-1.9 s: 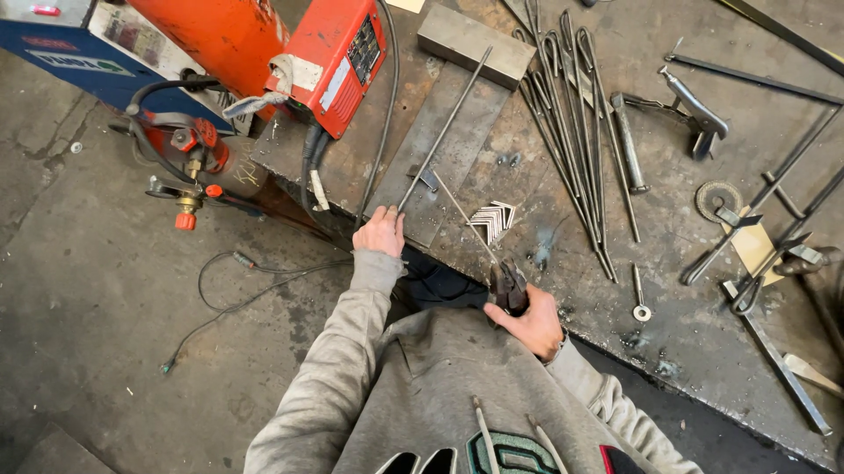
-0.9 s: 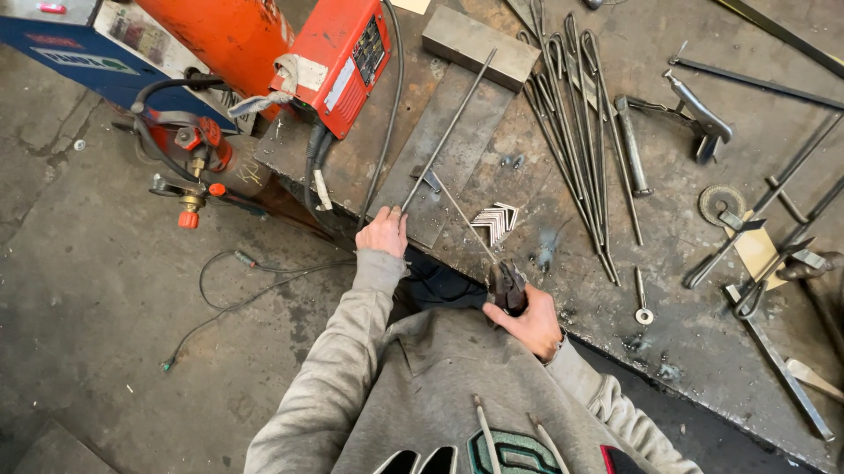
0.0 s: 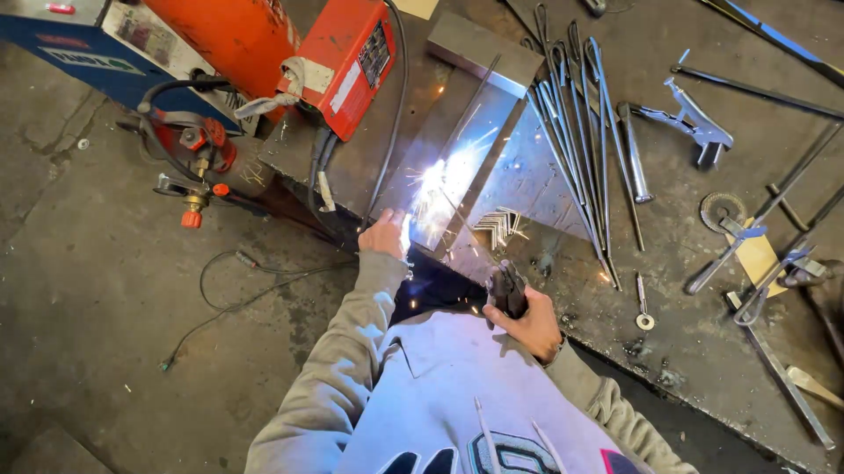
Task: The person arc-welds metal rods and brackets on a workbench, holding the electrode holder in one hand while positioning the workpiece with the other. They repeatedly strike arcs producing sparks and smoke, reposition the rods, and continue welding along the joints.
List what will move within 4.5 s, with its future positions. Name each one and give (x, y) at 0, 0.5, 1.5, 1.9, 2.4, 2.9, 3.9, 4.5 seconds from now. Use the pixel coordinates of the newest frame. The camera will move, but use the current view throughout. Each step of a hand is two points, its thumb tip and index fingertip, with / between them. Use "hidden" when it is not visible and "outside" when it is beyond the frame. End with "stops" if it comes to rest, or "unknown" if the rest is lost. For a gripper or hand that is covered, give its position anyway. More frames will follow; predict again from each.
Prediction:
black electrode holder with welding electrode: (508, 291) (507, 290) (535, 286) (547, 287) (558, 290) (533, 305) (496, 324) (475, 325)
looped steel rod with small angle bracket: (447, 142) (446, 144) (450, 144) (444, 139) (444, 142) (444, 154) (421, 159) (421, 159)
left hand: (402, 226)/(402, 216) (403, 232)/(405, 220) (411, 219)/(401, 221) (402, 210)/(391, 207) (404, 216)/(402, 216) (409, 232)/(391, 232) (384, 238)/(368, 240) (376, 217)/(385, 162)
right hand: (487, 311)/(494, 302) (487, 309)/(499, 303) (510, 303)/(523, 299) (523, 302)/(536, 305) (532, 302)/(545, 310) (509, 322)/(525, 315) (472, 343)/(493, 330) (447, 340)/(473, 318)

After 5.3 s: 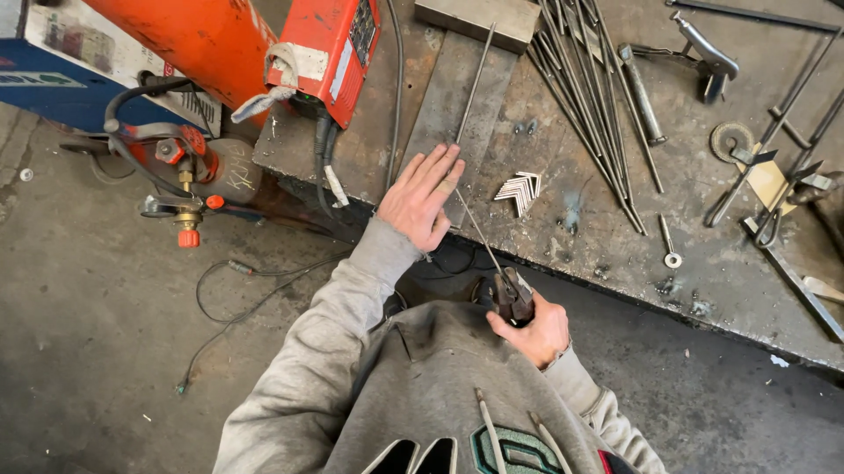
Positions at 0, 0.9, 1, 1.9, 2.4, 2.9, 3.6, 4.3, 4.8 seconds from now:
left hand: (437, 214)/(458, 159) (455, 221)/(474, 174) (455, 220)/(474, 174) (451, 214)/(472, 171) (419, 199)/(435, 148) (427, 201)/(446, 152) (430, 204)/(450, 155) (440, 203)/(464, 158) (461, 211)/(482, 172)
right hand: (491, 317)/(512, 295) (489, 316)/(503, 274) (488, 316)/(504, 272) (497, 317)/(513, 291) (504, 313)/(525, 291) (504, 314)/(529, 297) (499, 311)/(524, 298) (496, 305)/(521, 293) (494, 305)/(514, 290)

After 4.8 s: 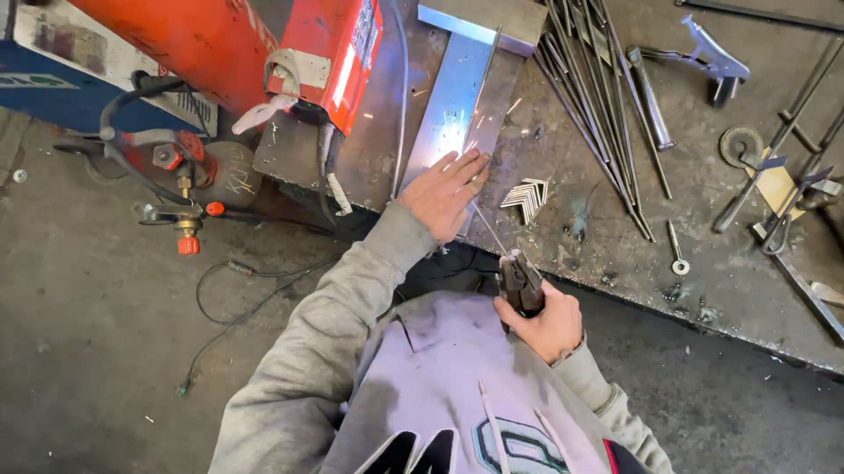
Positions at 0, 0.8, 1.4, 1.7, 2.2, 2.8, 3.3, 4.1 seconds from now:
left hand: (463, 208)/(484, 168) (462, 210)/(484, 168) (439, 195)/(463, 148) (437, 196)/(458, 152) (443, 203)/(465, 159) (467, 212)/(486, 178) (468, 210)/(488, 179) (462, 204)/(486, 171)

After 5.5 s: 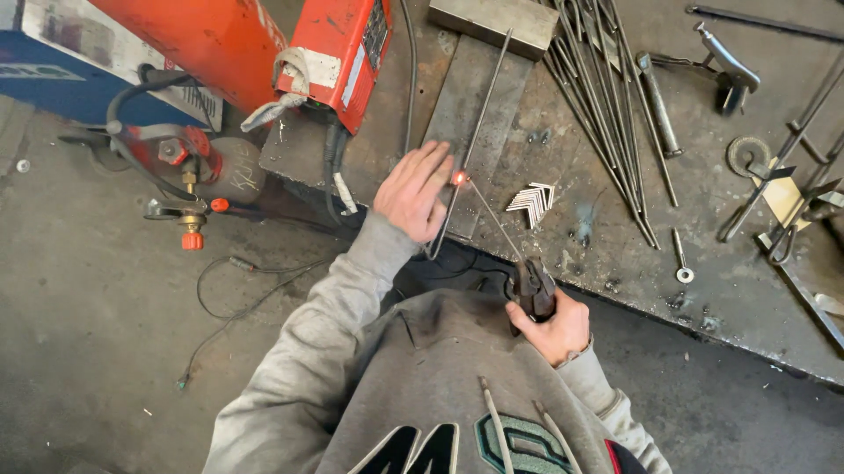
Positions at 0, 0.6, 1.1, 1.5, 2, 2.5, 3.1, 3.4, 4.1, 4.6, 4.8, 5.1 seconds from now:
black electrode holder with welding electrode: (534, 288) (548, 294) (567, 297) (558, 301) (559, 301) (557, 302) (561, 302) (561, 305) (512, 320) (491, 316) stops
looped steel rod with small angle bracket: (471, 145) (473, 149) (462, 150) (466, 151) (460, 149) (452, 151) (425, 165) (435, 165) (425, 163) stops
left hand: (438, 208)/(455, 162) (423, 245)/(452, 266) (426, 244)/(416, 258) (433, 244)/(421, 263) (424, 242)/(414, 259) (436, 246)/(423, 261) (474, 256)/(474, 267) (500, 255)/(492, 262) (429, 245)/(424, 251) (394, 222)/(400, 170) (400, 228)/(411, 173) (402, 226)/(413, 172)
right hand: (510, 308)/(534, 295) (522, 313)/(546, 303) (539, 312)/(560, 300) (531, 316)/(552, 303) (530, 317)/(555, 300) (530, 320)/(553, 297) (533, 318)/(555, 299) (533, 321)/(555, 300) (490, 336)/(530, 311) (469, 331)/(511, 322) stops

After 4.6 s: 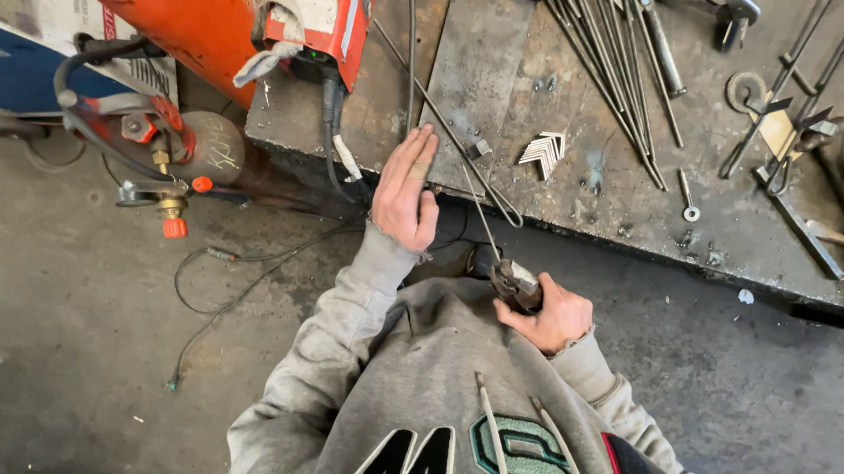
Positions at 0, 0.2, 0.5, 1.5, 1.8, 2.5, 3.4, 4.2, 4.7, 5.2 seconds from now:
left hand: (423, 195)/(430, 135) (428, 200)/(442, 138) (429, 199)/(442, 138) (448, 206)/(476, 142) (458, 207)/(489, 152) (466, 211)/(496, 166) (469, 209)/(499, 167) (433, 191)/(459, 139) (451, 205)/(483, 154) (461, 216)/(497, 169)

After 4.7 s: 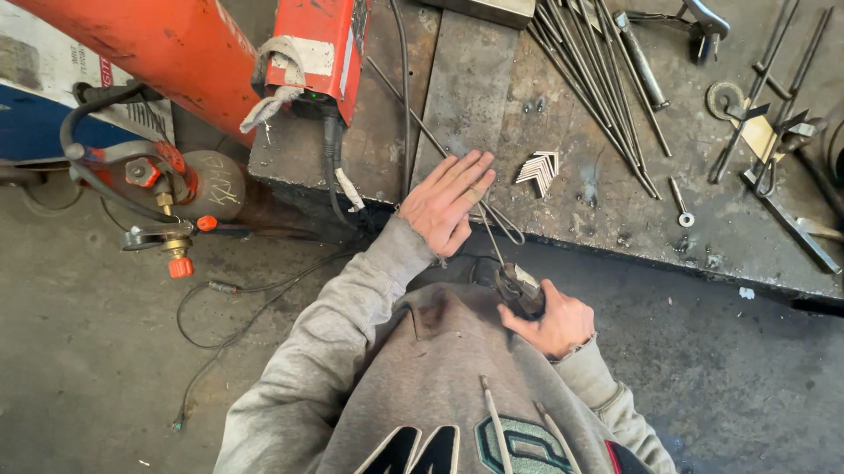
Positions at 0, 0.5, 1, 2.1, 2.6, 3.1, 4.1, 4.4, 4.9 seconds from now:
black electrode holder with welding electrode: (520, 291) (518, 291) (519, 292) (544, 310) (575, 309) (590, 305) (607, 262) (671, 216) (643, 177)
looped steel rod with small angle bracket: (442, 150) (442, 150) (442, 150) (442, 150) (449, 153) (447, 156) (421, 165) (428, 149) (473, 149)
left hand: (461, 219)/(491, 168) (471, 230)/(504, 182) (477, 230)/(512, 190) (409, 199)/(410, 166) (511, 229)/(521, 242) (487, 244)/(482, 251) (416, 255)/(405, 259) (406, 253)/(401, 256) (418, 279)/(428, 280)
right hand: (500, 310)/(541, 298) (498, 310)/(537, 297) (498, 308)/(537, 299) (517, 320)/(553, 302) (543, 317)/(569, 297) (558, 312)/(584, 290) (578, 270)/(599, 254) (653, 237)/(690, 219) (624, 197)/(661, 171)

